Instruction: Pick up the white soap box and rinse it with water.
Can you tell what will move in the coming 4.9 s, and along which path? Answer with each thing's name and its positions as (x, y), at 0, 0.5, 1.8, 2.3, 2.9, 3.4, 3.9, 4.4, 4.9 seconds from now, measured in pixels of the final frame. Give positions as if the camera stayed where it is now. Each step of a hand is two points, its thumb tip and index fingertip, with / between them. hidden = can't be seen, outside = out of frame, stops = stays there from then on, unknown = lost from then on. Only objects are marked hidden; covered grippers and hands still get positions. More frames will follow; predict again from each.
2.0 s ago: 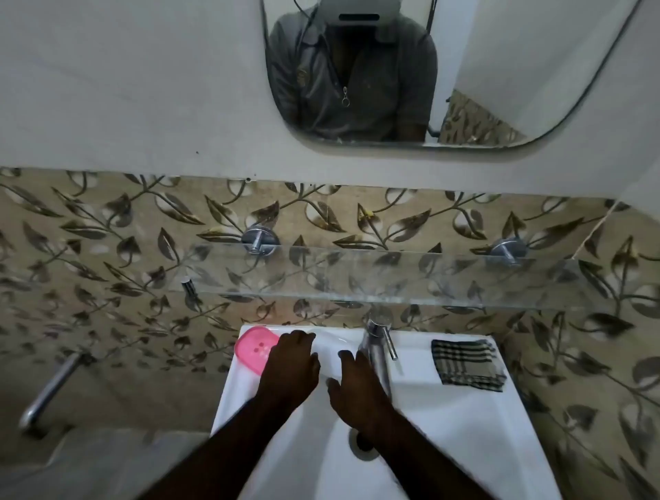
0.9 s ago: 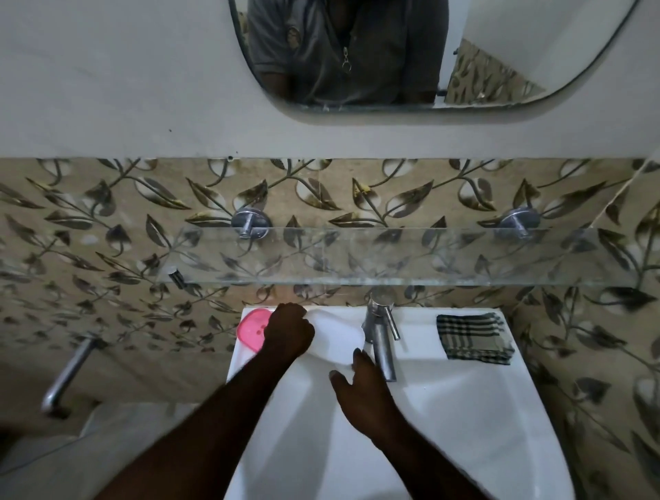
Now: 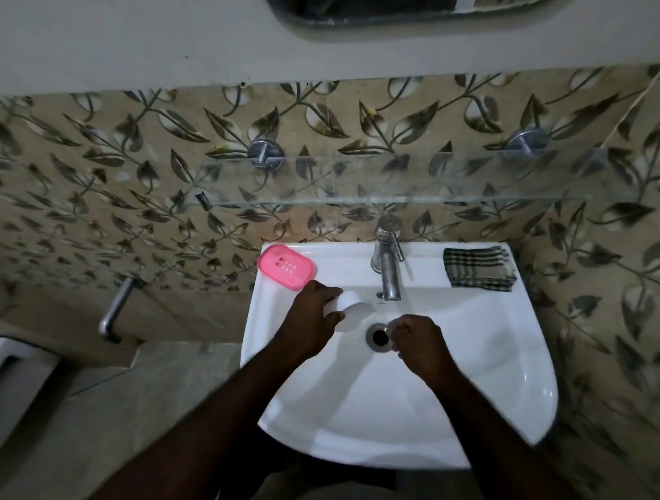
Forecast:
white soap box: (349, 310) (367, 314) (379, 309) (374, 298) (354, 267) (364, 244) (362, 259) (356, 266) (359, 276)
left hand: (340, 309)/(338, 285) (352, 326)/(362, 302) (381, 336)/(376, 301) (360, 292)/(376, 299) (338, 267)/(355, 269) (349, 253)/(360, 244) (358, 275)/(356, 246) (358, 276)/(351, 248) (357, 284)/(361, 262)
right hand: (390, 333)/(391, 340) (391, 326)/(383, 307) (412, 333)/(405, 299) (400, 294)/(403, 291) (389, 294)/(374, 243) (352, 321)/(337, 260) (396, 284)/(406, 292) (443, 270)/(458, 255) (467, 272)/(465, 269)

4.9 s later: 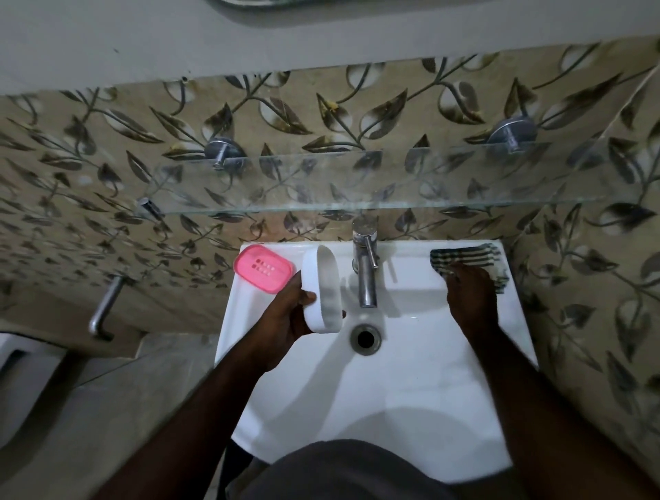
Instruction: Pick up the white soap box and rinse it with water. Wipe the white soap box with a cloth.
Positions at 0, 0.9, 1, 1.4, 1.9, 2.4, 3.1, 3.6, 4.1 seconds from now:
white soap box: (322, 289) (283, 315) (277, 311) (273, 301) (271, 283) (288, 274) (260, 272) (252, 262) (257, 264)
dark checkered cloth: (469, 266) (346, 345) (324, 346) (280, 319) (249, 323) (267, 297) (251, 315) (231, 303) (219, 276)
left hand: (318, 299)/(329, 271) (250, 280)/(301, 280) (243, 278)/(294, 277) (247, 275)/(289, 268) (246, 259)/(293, 274) (270, 241)/(313, 261) (236, 240)/(283, 257) (228, 234)/(272, 241) (234, 237)/(280, 243)
right hand: (452, 275)/(451, 270) (339, 311)/(330, 310) (323, 313)/(315, 309) (289, 296)/(280, 293) (258, 305)/(256, 317) (270, 275)/(272, 285) (246, 298)/(261, 304) (228, 265)/(238, 287) (233, 246)/(215, 255)

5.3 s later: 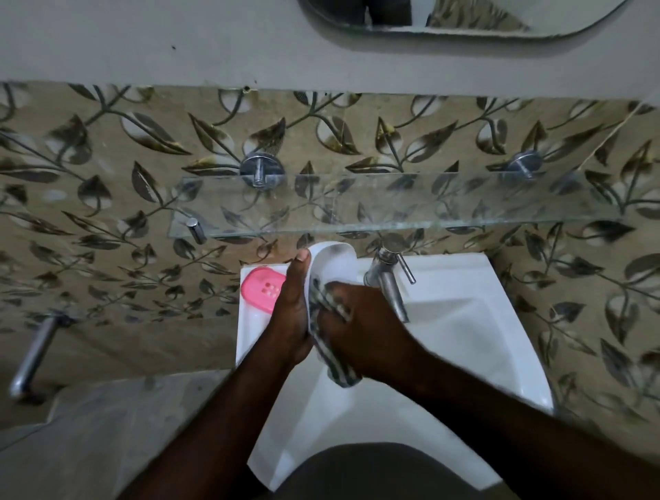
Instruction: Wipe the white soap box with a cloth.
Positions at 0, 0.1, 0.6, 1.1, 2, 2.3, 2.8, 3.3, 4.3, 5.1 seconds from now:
white soap box: (331, 286) (331, 292) (332, 297) (333, 287) (342, 276) (348, 284) (333, 287) (334, 294) (340, 286) (349, 290)
dark checkered cloth: (331, 332) (336, 348) (332, 332) (344, 345) (349, 343) (360, 349) (340, 330) (343, 330) (344, 314) (353, 346)
left hand: (312, 251)/(350, 262) (314, 254)/(343, 257) (322, 259)/(340, 265) (322, 245)/(338, 264) (335, 238)/(347, 251) (342, 243)/(350, 257) (332, 243)/(343, 251) (345, 287)/(339, 253) (351, 273)/(353, 257) (358, 276)/(360, 266)
right hand: (321, 307)/(330, 321) (322, 328)/(331, 336) (341, 343)/(323, 323) (335, 329)/(339, 331) (339, 323)/(346, 332) (344, 320)/(355, 333) (334, 337)/(328, 323) (327, 329)/(324, 325) (348, 318)/(336, 316) (345, 326)/(347, 335)

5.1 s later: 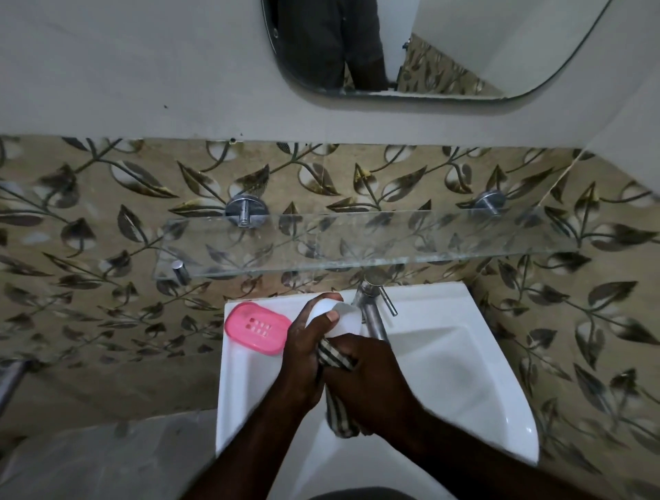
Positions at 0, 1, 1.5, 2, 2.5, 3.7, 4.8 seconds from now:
white soap box: (332, 325) (327, 324) (335, 326) (327, 323) (333, 315) (327, 326) (322, 341)
dark checkered cloth: (337, 382) (332, 348) (337, 389) (330, 381) (350, 374) (334, 368) (351, 336)
left hand: (341, 312)/(342, 301) (331, 309)/(335, 296) (344, 315)/(344, 302) (338, 306)/(339, 293) (327, 290)/(331, 293) (332, 291)/(338, 304) (309, 303)/(337, 315)
right hand: (329, 362)/(331, 372) (338, 364)/(328, 350) (323, 365)/(322, 362) (320, 374)/(313, 360) (328, 354)/(328, 349) (340, 383)/(325, 359) (353, 349)/(342, 325)

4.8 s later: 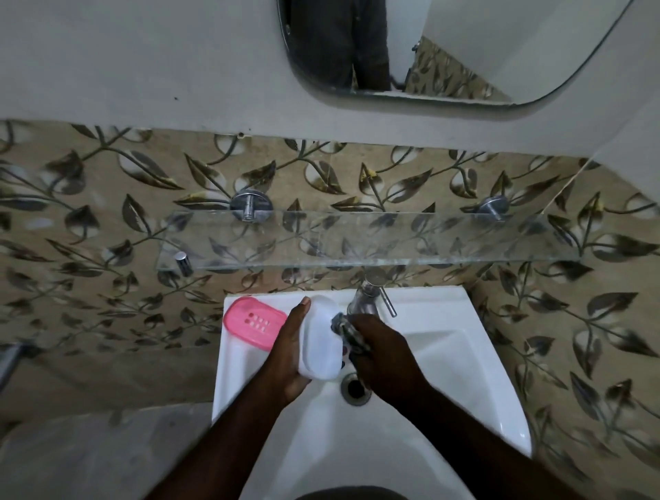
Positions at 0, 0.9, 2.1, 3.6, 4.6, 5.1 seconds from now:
white soap box: (321, 338) (330, 342) (348, 331) (345, 323) (342, 324) (346, 332)
dark checkered cloth: (350, 335) (333, 338) (350, 345) (354, 332) (352, 321) (358, 381)
left hand: (309, 300)/(337, 314) (321, 302)/(340, 313) (341, 287)/(364, 307) (336, 286)/(359, 295) (336, 280)/(360, 287) (344, 299)/(354, 298)
right hand: (351, 348)/(341, 324) (340, 345)/(319, 325) (363, 346)/(346, 345) (345, 303)/(337, 308) (344, 309)/(335, 299) (339, 365)/(345, 365)

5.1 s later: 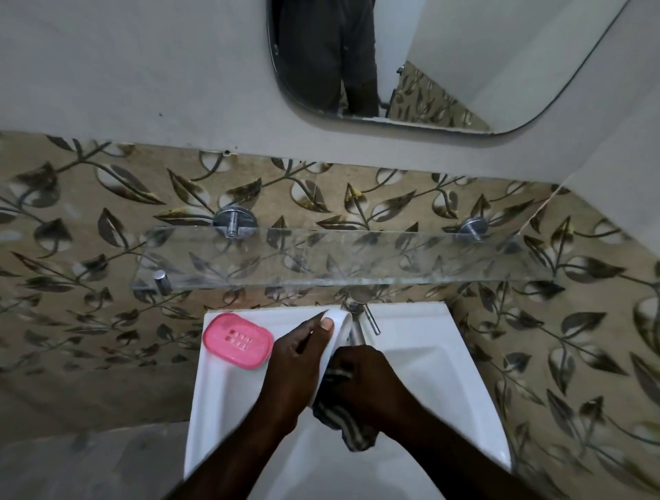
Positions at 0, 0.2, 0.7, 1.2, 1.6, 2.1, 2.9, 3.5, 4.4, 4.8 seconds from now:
white soap box: (330, 353) (325, 345) (330, 363) (323, 345) (321, 361) (300, 359) (299, 370) (300, 361) (298, 366) (296, 358)
dark checkered cloth: (341, 403) (338, 397) (358, 348) (327, 411) (347, 338) (327, 395) (351, 388) (359, 351) (295, 344) (306, 358)
left hand: (328, 319)/(339, 318) (318, 304)/(328, 302) (329, 321)/(346, 329) (313, 305)/(326, 301) (320, 322)/(338, 335) (299, 326)/(304, 328) (287, 326)/(308, 318) (268, 316)/(321, 320) (318, 329)/(314, 335) (317, 365)/(326, 356)
right hand: (322, 387)/(328, 387) (314, 377)/(321, 381) (348, 334)/(366, 335) (309, 378)/(314, 383) (340, 331)/(350, 332) (310, 364)/(322, 365) (326, 358)/(340, 358) (358, 325)/(350, 318) (310, 354)/(283, 315) (321, 353)/(298, 323)

